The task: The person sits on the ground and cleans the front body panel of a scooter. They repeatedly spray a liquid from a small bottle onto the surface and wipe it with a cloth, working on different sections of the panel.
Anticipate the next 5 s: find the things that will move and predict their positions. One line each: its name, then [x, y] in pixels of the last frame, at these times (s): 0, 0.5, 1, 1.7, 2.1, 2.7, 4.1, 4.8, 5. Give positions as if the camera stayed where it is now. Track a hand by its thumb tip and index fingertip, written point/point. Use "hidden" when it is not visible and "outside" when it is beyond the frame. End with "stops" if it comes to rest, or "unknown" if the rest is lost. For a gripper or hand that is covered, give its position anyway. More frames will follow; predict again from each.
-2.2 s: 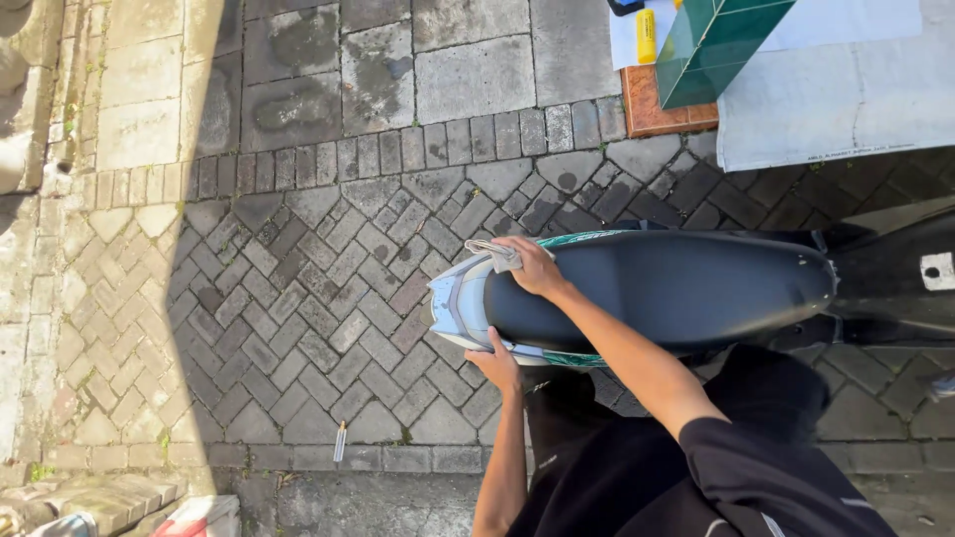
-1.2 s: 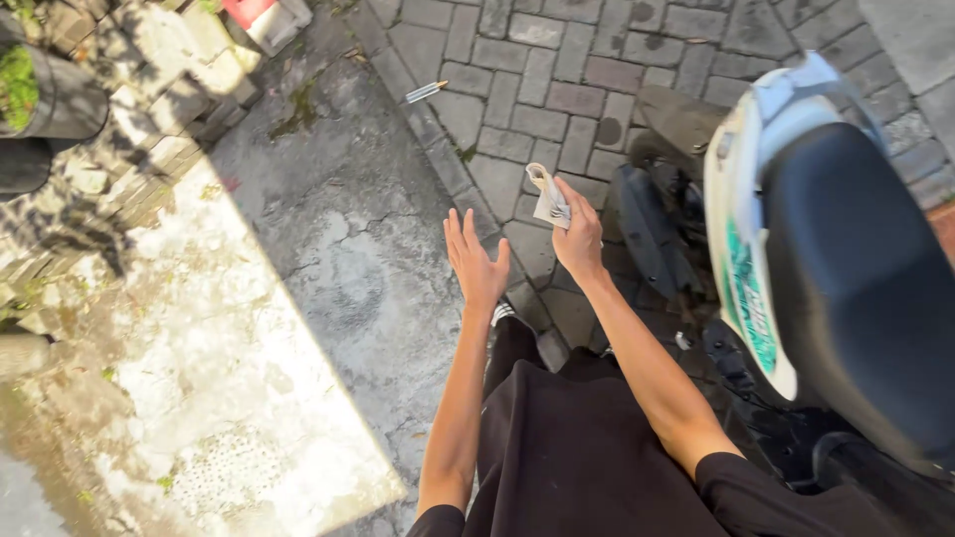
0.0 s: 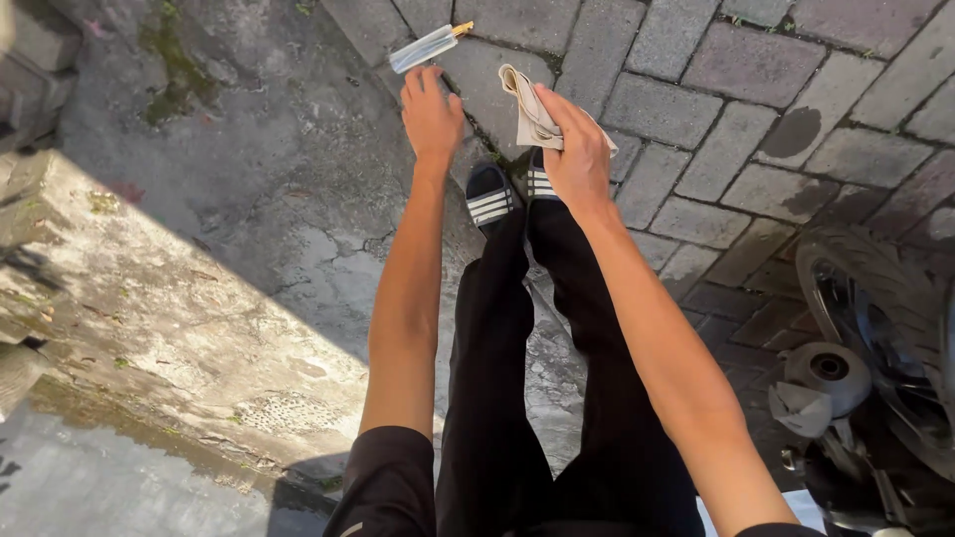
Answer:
beige cleaning cloth: [534, 112] [609, 62] [666, 65] outside outside outside outside outside outside
small clear spray bottle with gold nozzle: [427, 48] outside outside outside outside [783, 31] outside outside outside
left hand: [454, 99]/[437, 69] [437, 24]/outside outside outside outside [802, 21]/[723, 30] outside outside outside
right hand: [553, 134]/[542, 83] [619, 89]/[622, 45] [661, 86]/[685, 59] outside outside outside outside outside outside

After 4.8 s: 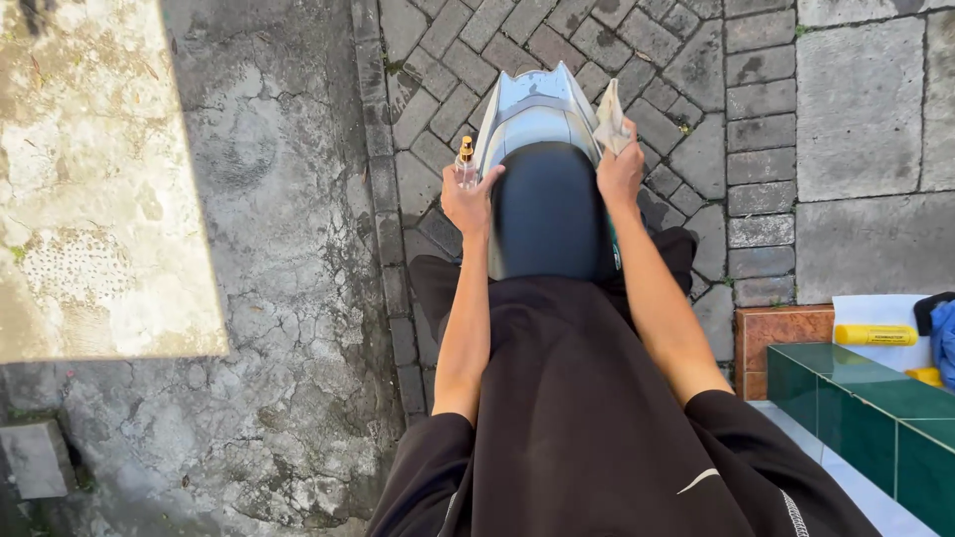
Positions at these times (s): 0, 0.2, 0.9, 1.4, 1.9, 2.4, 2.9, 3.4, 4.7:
beige cleaning cloth: [610, 119] [658, 122] [550, 190] [526, 202] [504, 67] [512, 125] [449, 174] [545, 80] [491, 115]
small clear spray bottle with gold nozzle: [466, 164] [474, 172] [528, 185] [559, 198] [568, 180] [574, 176] [555, 171] [565, 175] [571, 163]
left hand: [500, 164]/[463, 170] [508, 174]/[477, 180] [559, 196]/[538, 185] [537, 210]/[524, 204] [507, 86]/[524, 38] [491, 158]/[519, 123] [456, 196]/[446, 176] [532, 112]/[560, 71] [483, 146]/[478, 115]
right hand: [607, 139]/[620, 119] [659, 121]/[664, 117] [561, 183]/[552, 178] [569, 184]/[546, 197] [569, 162]/[555, 172] [571, 162]/[558, 165] [533, 165]/[541, 164] [545, 169]/[554, 167] [563, 160]/[561, 144]

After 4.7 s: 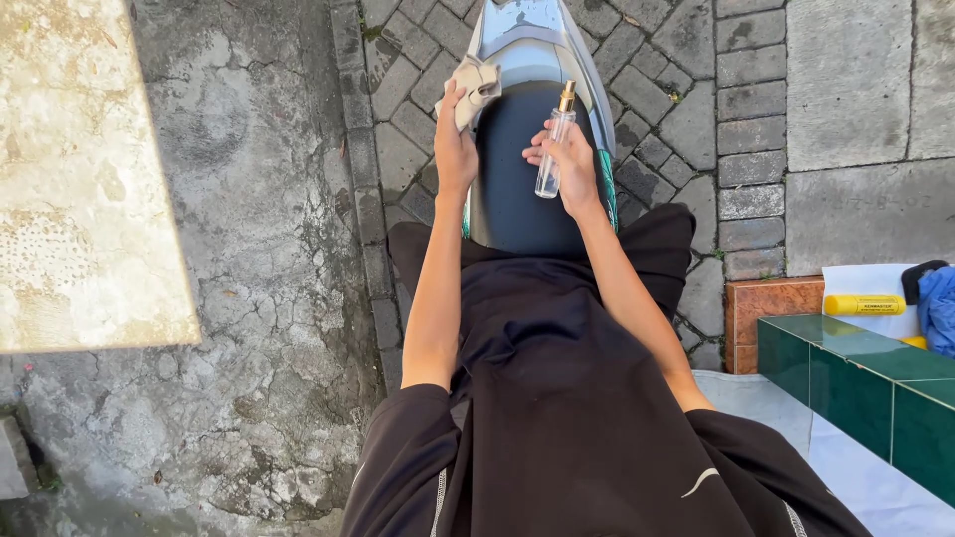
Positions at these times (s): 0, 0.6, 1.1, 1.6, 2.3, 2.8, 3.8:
beige cleaning cloth: [472, 90] [501, 143] [540, 127] [535, 132] outside [588, 60] [594, 72]
small clear spray bottle with gold nozzle: [555, 143] [504, 190] [541, 162] [501, 181] [509, 138] [492, 132] [510, 136]
left hand: [463, 123]/[457, 88] [479, 160]/[490, 143] [549, 205]/[523, 155] [514, 199]/[498, 160] [540, 125]/[521, 124] [445, 118]/[495, 98] [494, 124]/[514, 116]
right hand: [547, 140]/[545, 123] [499, 211]/[489, 167] [536, 148]/[529, 139] [549, 142]/[543, 117] [571, 17]/outside [614, 89]/[591, 43] [616, 104]/[602, 53]

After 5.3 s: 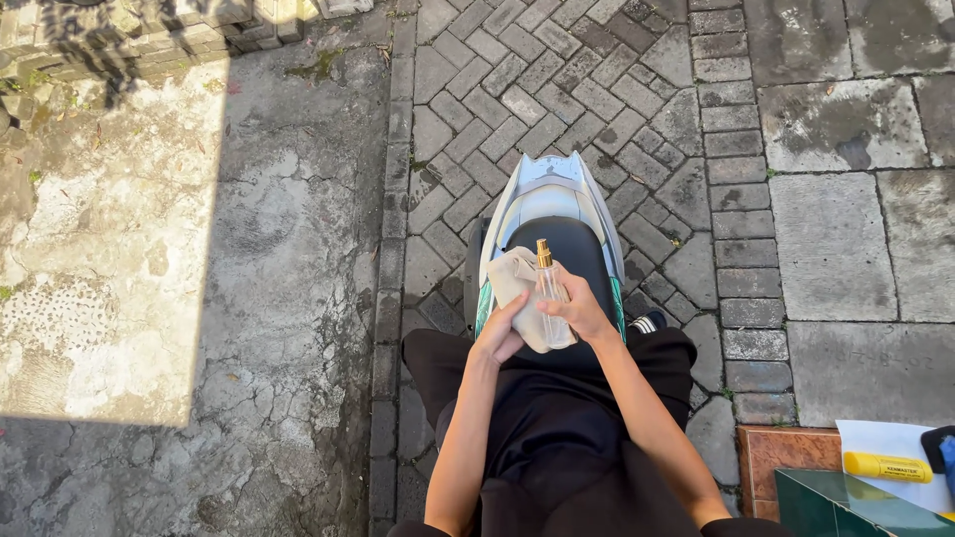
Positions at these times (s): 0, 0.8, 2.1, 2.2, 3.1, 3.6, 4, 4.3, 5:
beige cleaning cloth: [516, 291] [532, 202] [525, 218] [523, 226] [529, 236] [531, 230] [493, 279] [508, 209] [486, 253]
small clear spray bottle with gold nozzle: [551, 295] [566, 294] [572, 316] [573, 322] [583, 323] [584, 307] [585, 301] [589, 262] [562, 279]
left hand: [523, 293]/[535, 281] [519, 236]/[522, 186] [520, 240]/[513, 209] [522, 243]/[512, 216] [520, 258]/[512, 224] [511, 264]/[519, 215] [487, 297]/[487, 269] [505, 232]/[495, 200] [491, 268]/[497, 258]
right hand: [541, 305]/[537, 272] [561, 296]/[553, 281] [572, 321]/[558, 307] [572, 326]/[559, 314] [579, 309]/[571, 319] [582, 297]/[573, 306] [581, 292]/[574, 300] [602, 239]/[577, 251] [553, 284]/[550, 267]

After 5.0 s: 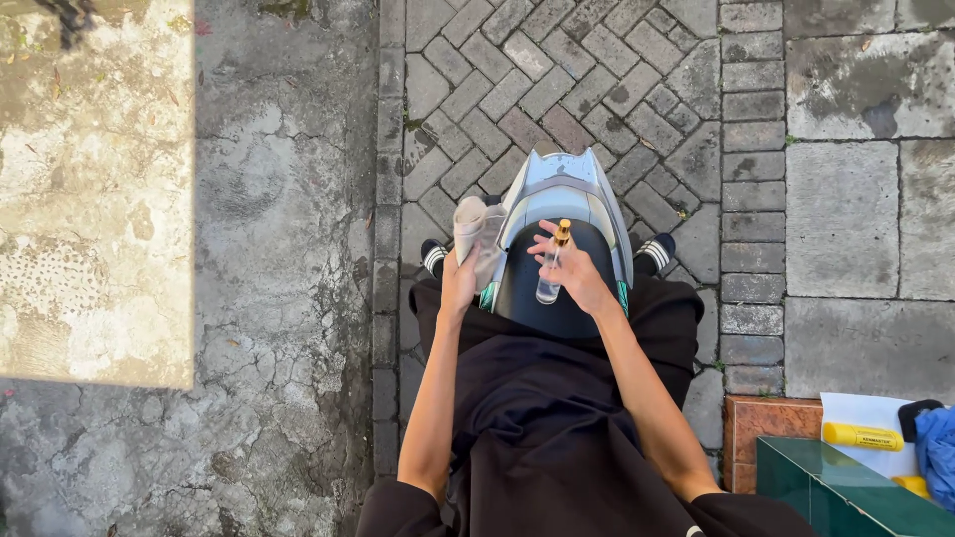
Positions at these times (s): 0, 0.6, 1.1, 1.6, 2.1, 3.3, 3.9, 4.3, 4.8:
beige cleaning cloth: [475, 231] [535, 239] [561, 222] [635, 125] [570, 201] [547, 191] [547, 219] [518, 251] [512, 236]
small clear spray bottle with gold nozzle: [554, 264] [551, 266] [546, 252] [510, 234] [522, 232] [520, 244] [544, 240] [552, 250] [544, 246]
left hand: [481, 248]/[486, 235] [552, 292]/[513, 253] [546, 281]/[541, 248] [532, 222]/[524, 229] [518, 230]/[522, 218] [523, 244]/[520, 227] [550, 253]/[537, 224] [514, 246]/[494, 222] [504, 230]/[511, 223]
right hand: [544, 270]/[541, 251] [539, 268]/[535, 252] [570, 238]/[553, 228] [620, 150]/[717, 118] [598, 226]/[578, 184] [550, 222]/[528, 186] [559, 230]/[582, 191] [533, 262]/[535, 233] [533, 264]/[520, 213]

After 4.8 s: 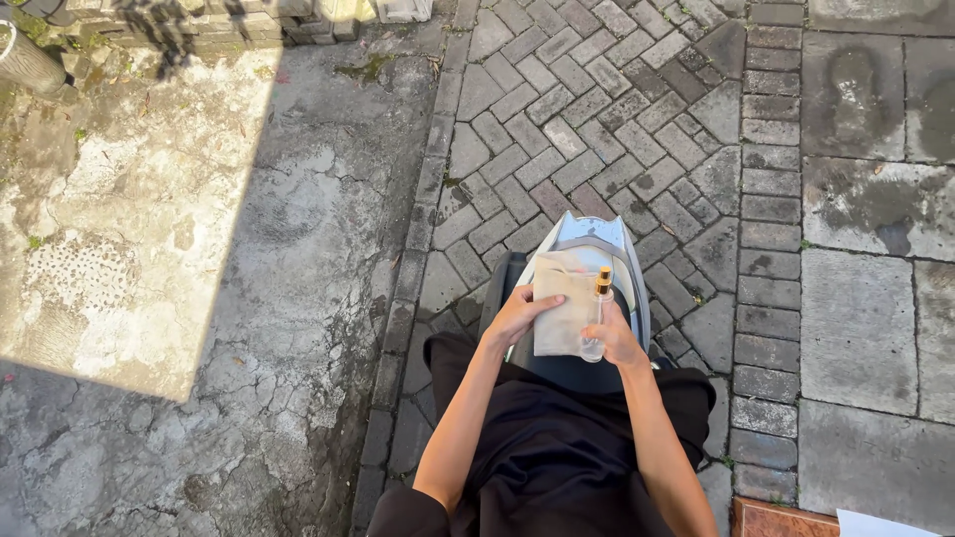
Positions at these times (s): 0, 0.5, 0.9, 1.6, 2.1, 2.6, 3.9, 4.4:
beige cleaning cloth: [564, 303] [526, 231] [581, 250] [493, 319] [563, 244] [530, 235] [521, 309] [541, 249]
small clear spray bottle with gold nozzle: [597, 316] [609, 324] [618, 325] [614, 331] [614, 330] stops
left hand: [558, 295]/[565, 291] [529, 248]/[521, 220] [555, 272]/[584, 236] [491, 330]/[491, 314] [562, 258]/[552, 235] [527, 244]/[524, 231] [516, 326]/[515, 294] [542, 273]/[543, 235]
right hand: [584, 332]/[577, 282] [600, 320]/[595, 299] [617, 322]/[602, 301] [614, 330]/[591, 301] [613, 328]/[590, 299] [612, 325]/[591, 296] [608, 320]/[588, 294] [606, 319]/[590, 294]

